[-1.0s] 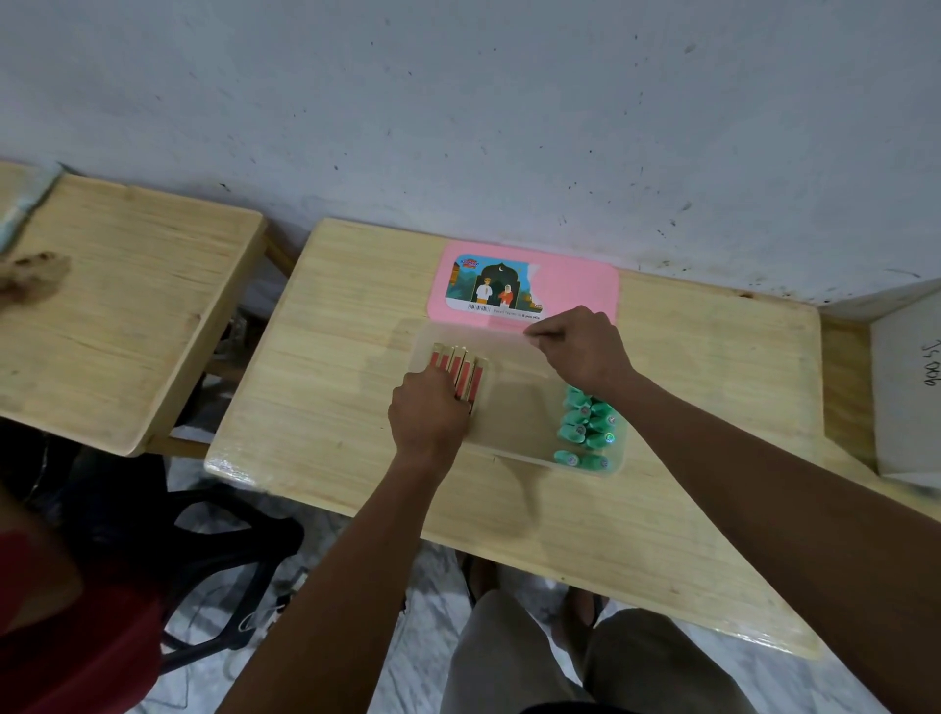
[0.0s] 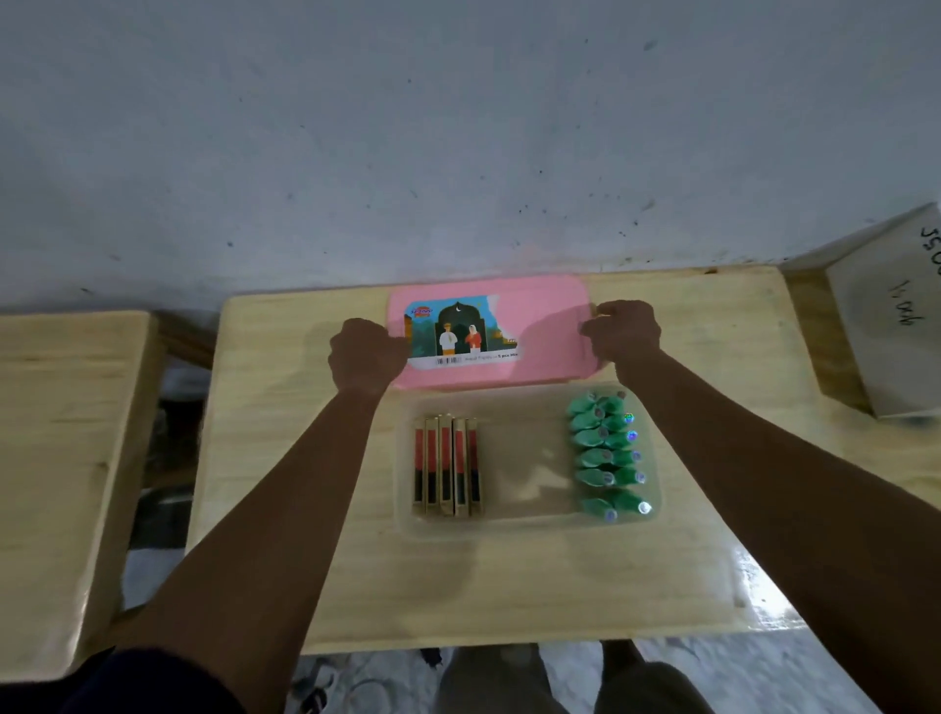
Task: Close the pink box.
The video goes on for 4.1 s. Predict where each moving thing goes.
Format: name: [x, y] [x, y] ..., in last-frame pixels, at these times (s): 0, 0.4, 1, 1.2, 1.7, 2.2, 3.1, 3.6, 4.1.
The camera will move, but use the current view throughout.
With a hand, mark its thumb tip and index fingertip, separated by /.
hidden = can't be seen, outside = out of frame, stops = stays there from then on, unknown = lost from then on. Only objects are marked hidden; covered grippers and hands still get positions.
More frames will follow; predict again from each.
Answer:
pink lid with picture label: [493, 331] [489, 306] [546, 405] [548, 451] [537, 481] [534, 471] [535, 474] [520, 434] [484, 318]
clear plastic box: [526, 461] [526, 461] [526, 461] [526, 461] [526, 461] [526, 461] [523, 473] [515, 441] [487, 346]
left hand: [405, 339]/[386, 342] [373, 320]/[383, 327] [346, 419]/[357, 403] [373, 464]/[362, 439] [390, 489]/[394, 464] [395, 475]/[391, 457] [414, 473]/[411, 484] [395, 422]/[398, 437] [377, 315]/[380, 332]
right hand: [593, 329]/[594, 314] [601, 299]/[599, 282] [717, 372]/[718, 352] [694, 412]/[694, 410] [658, 453]/[660, 437] [647, 442]/[648, 431] [647, 454]/[643, 459] [632, 425]/[624, 431] [589, 311]/[586, 323]

